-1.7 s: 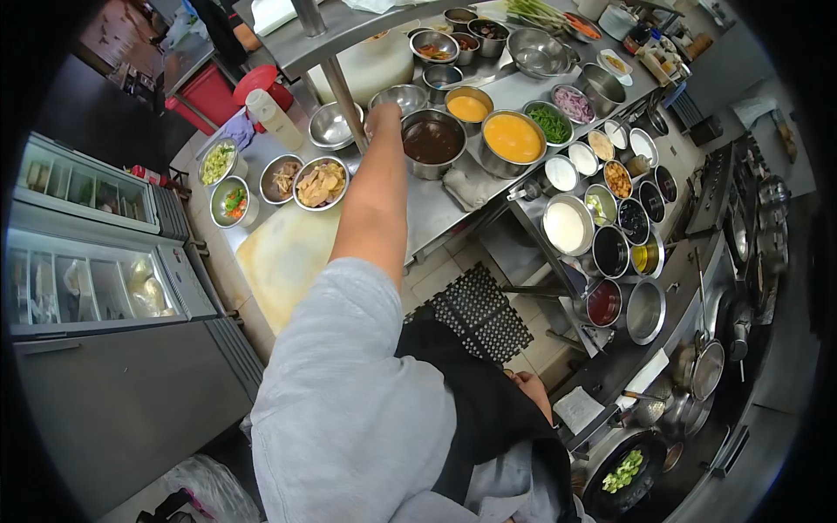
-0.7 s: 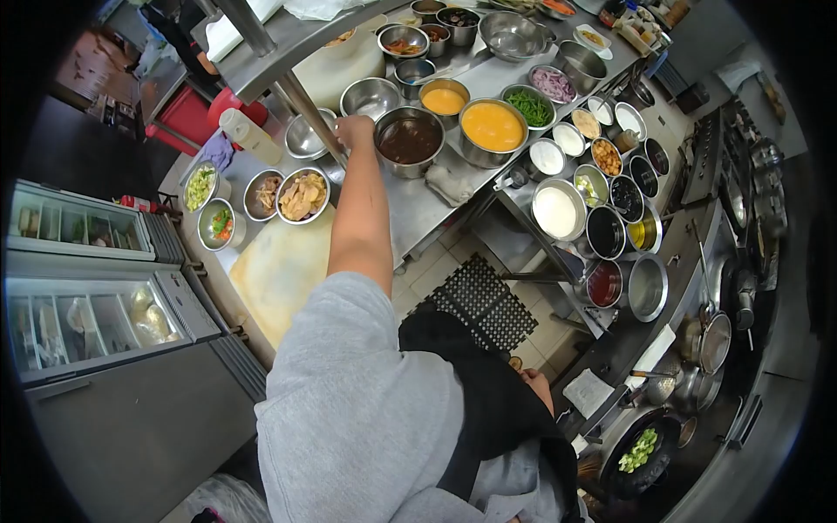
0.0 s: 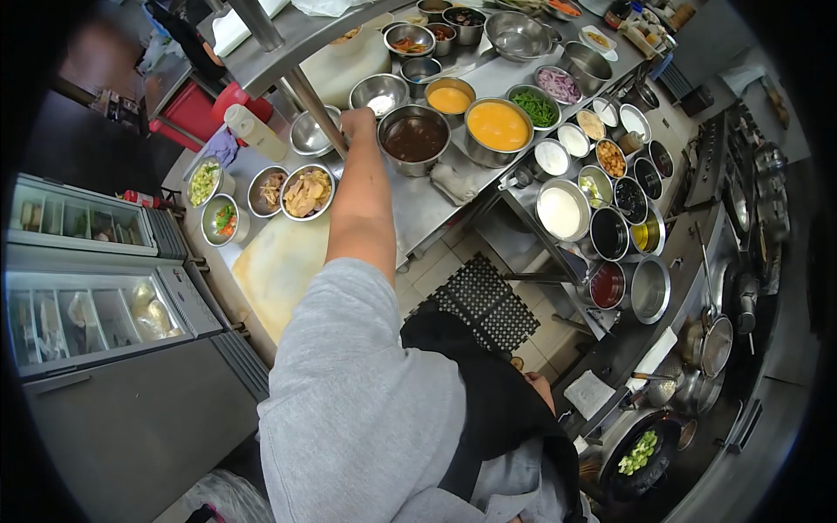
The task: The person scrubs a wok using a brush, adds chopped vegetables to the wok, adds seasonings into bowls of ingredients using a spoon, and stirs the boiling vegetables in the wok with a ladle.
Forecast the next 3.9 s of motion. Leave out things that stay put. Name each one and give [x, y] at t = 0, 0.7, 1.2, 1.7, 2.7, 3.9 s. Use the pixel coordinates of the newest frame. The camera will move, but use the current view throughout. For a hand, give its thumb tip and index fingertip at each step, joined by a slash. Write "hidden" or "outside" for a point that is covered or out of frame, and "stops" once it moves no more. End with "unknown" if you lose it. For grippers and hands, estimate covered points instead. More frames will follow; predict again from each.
steel ladle with wooden handle: [658, 378] [658, 378] [658, 378] [658, 378] hidden [707, 422]
left hand: [360, 113]/[360, 116] [374, 125]/[371, 129] [376, 131]/[376, 135] [368, 119]/[369, 122] [407, 145]/[405, 136] [600, 359]/[595, 352]
right hand: [522, 375]/[522, 379] [521, 373]/[520, 375] [520, 367]/[519, 371] [517, 374]/[517, 377] [523, 370]/[523, 375] [684, 415]/[682, 412]

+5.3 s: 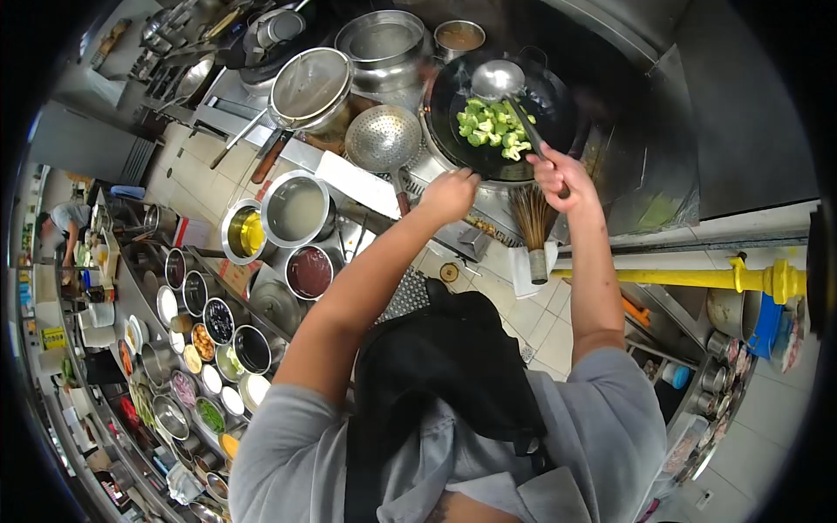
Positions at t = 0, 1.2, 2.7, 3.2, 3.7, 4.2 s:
steel ladle with wooden handle: [519, 112] [411, 108] hidden hidden [377, 156] [377, 156]
steel container of white seasoning: hidden hidden [144, 518] [255, 433] [350, 297] [402, 252]
small metal seasoning spoon: hidden hidden [123, 489] [259, 411] [385, 282] [436, 235]
left hand: [471, 195]/[472, 186] [349, 377]/[349, 373] [283, 516]/[282, 508] [258, 436]/[256, 418] [342, 311]/[335, 283] [393, 268]/[378, 237]
right hand: [543, 143]/[533, 157] [384, 186]/[391, 180] [128, 488]/[131, 487] [254, 410]/[252, 395] [390, 281]/[384, 279] [440, 228]/[432, 235]

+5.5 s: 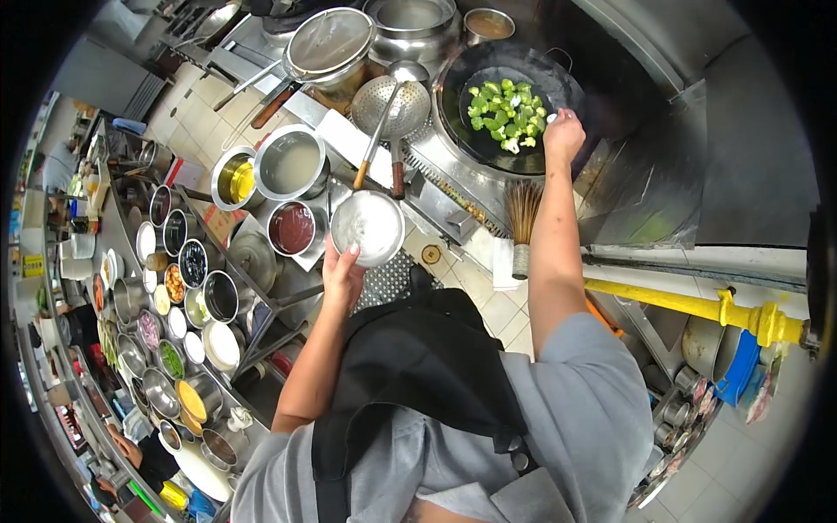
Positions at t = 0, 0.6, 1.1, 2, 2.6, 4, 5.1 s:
steel container of white seasoning: [368, 228] [340, 239] [181, 395] [83, 428] [107, 476] hidden hidden
small metal seasoning spoon: [547, 120] [347, 231] [197, 349] hidden hidden hidden hidden
steel bowl of carrots and greens: outside outside outside outside outside [337, 515] [337, 515]
steel bowl of meat and ginger strips: [286, 512] [286, 512] [286, 512] [286, 512] [286, 512] outside [304, 486]
left hand: [355, 249]/[346, 222] [334, 256]/[324, 243] [220, 408]/[219, 377] [302, 486]/[303, 478] outside outside outside
right hand: [564, 109]/[562, 111] [367, 202]/[365, 198] [191, 340]/[193, 336] [65, 407]/[62, 399] [261, 459]/[255, 447] outside/[268, 520] [293, 480]/[291, 478]

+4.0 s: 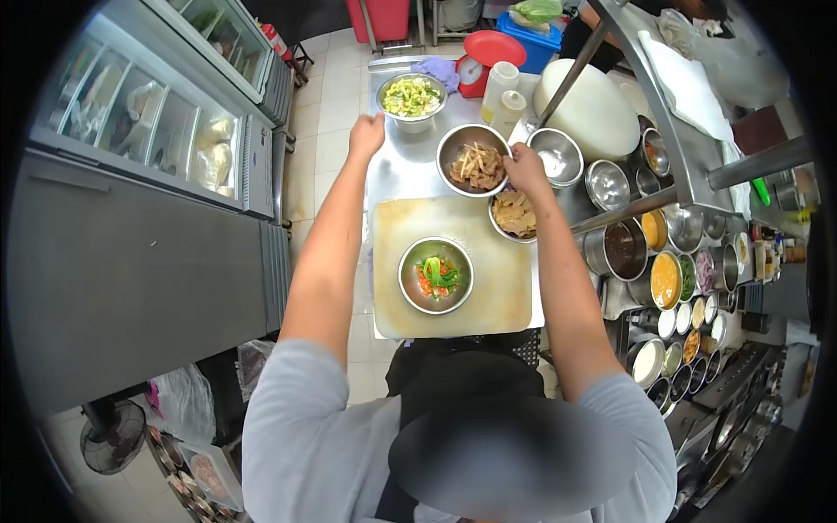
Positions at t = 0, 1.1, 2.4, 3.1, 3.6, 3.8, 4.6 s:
steel bowl of meat and ginger strips: [473, 161] [510, 294] stops
steel bowl of chopped green vegetables: [412, 98] [403, 157] [414, 232] stops
left hand: [381, 118]/[374, 128] [379, 174]/[379, 172] [386, 262]/[389, 267] [553, 350]/[551, 351] [502, 328]/[512, 344] [575, 341]/[567, 359] [551, 387]/[539, 393]
right hand: [507, 160]/[510, 156] [534, 304]/[538, 305] [511, 361]/[502, 366] [696, 374]/[695, 369] [669, 368]/[668, 355] [684, 358]/[683, 347] [720, 301]/[723, 304]

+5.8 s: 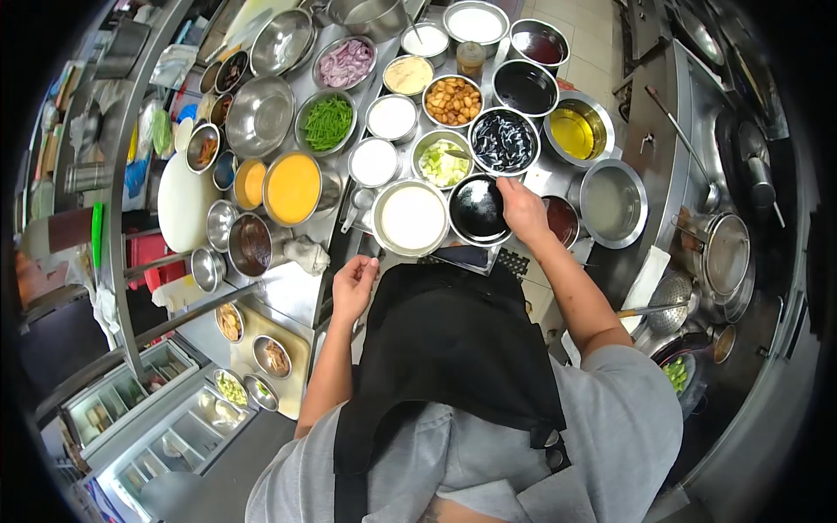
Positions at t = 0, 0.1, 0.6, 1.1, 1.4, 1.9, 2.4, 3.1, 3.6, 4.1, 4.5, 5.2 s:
long metal spoon: [463, 156] [463, 156] [494, 122] [478, 122] [479, 128] [484, 133] [484, 132] [510, 135] [668, 329] [660, 323] [572, 189] [485, 102]
left hand: [374, 260]/[375, 270] [378, 251]/[379, 259] [412, 136]/[405, 125] [439, 112]/[434, 101] [441, 108]/[434, 102] [438, 106]/[439, 93] [445, 109]/[442, 94] [413, 122]/[417, 103] [438, 223]/[439, 202] [468, 258]/[471, 242] [404, 180]/[400, 179] [308, 329]/[322, 331]
right hand: [509, 194]/[503, 186] [510, 193]/[503, 184] [498, 136]/[495, 133] [477, 129]/[477, 128] [475, 136]/[473, 135] [484, 142]/[477, 143] [484, 140]/[477, 141] [530, 167]/[521, 164] [665, 357]/[664, 351] [668, 353]/[671, 351] [589, 240]/[588, 231] [491, 116]/[488, 114]

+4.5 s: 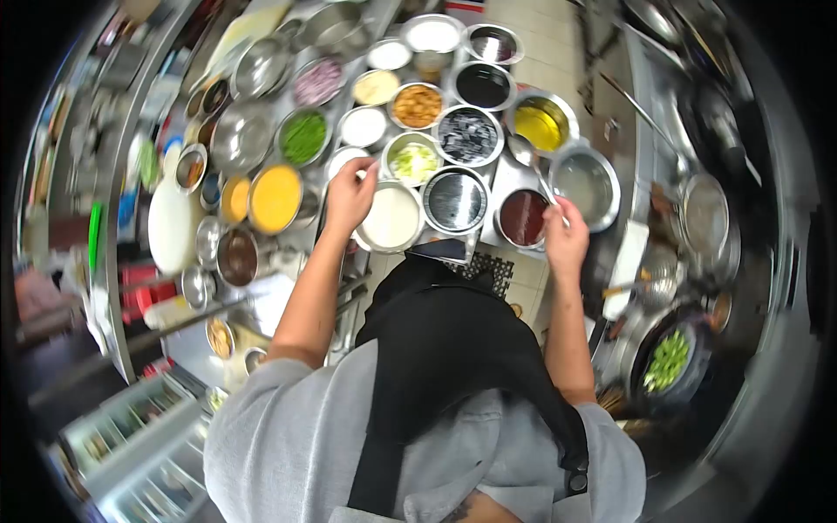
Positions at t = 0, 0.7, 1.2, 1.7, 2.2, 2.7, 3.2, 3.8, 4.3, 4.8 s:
steel bowl of meat and ginger strips: hidden [251, 372] [261, 370] [285, 322] [292, 276] [301, 278] [316, 330] [262, 394] [251, 420] [248, 408]
long metal spoon: [536, 170] [435, 110] [433, 110] [440, 110] [441, 112] [388, 138] hidden hidden hidden hidden
left hand: [375, 171]/[371, 172] [296, 334]/[310, 336] [277, 383]/[280, 379] [300, 345]/[299, 338] [307, 298]/[315, 307] [316, 302]/[322, 306] [330, 336]/[335, 335] [279, 398]/[284, 397] [267, 430]/[266, 424] [264, 415]/[265, 410]
right hand: [556, 208]/[554, 200] [453, 114]/[451, 113] [450, 107]/[449, 107] [456, 110]/[451, 113] [454, 114]/[456, 112] [401, 140]/[397, 134] [327, 305]/[323, 302] [258, 356]/[259, 352] [349, 303]/[352, 299] [379, 313]/[379, 310]

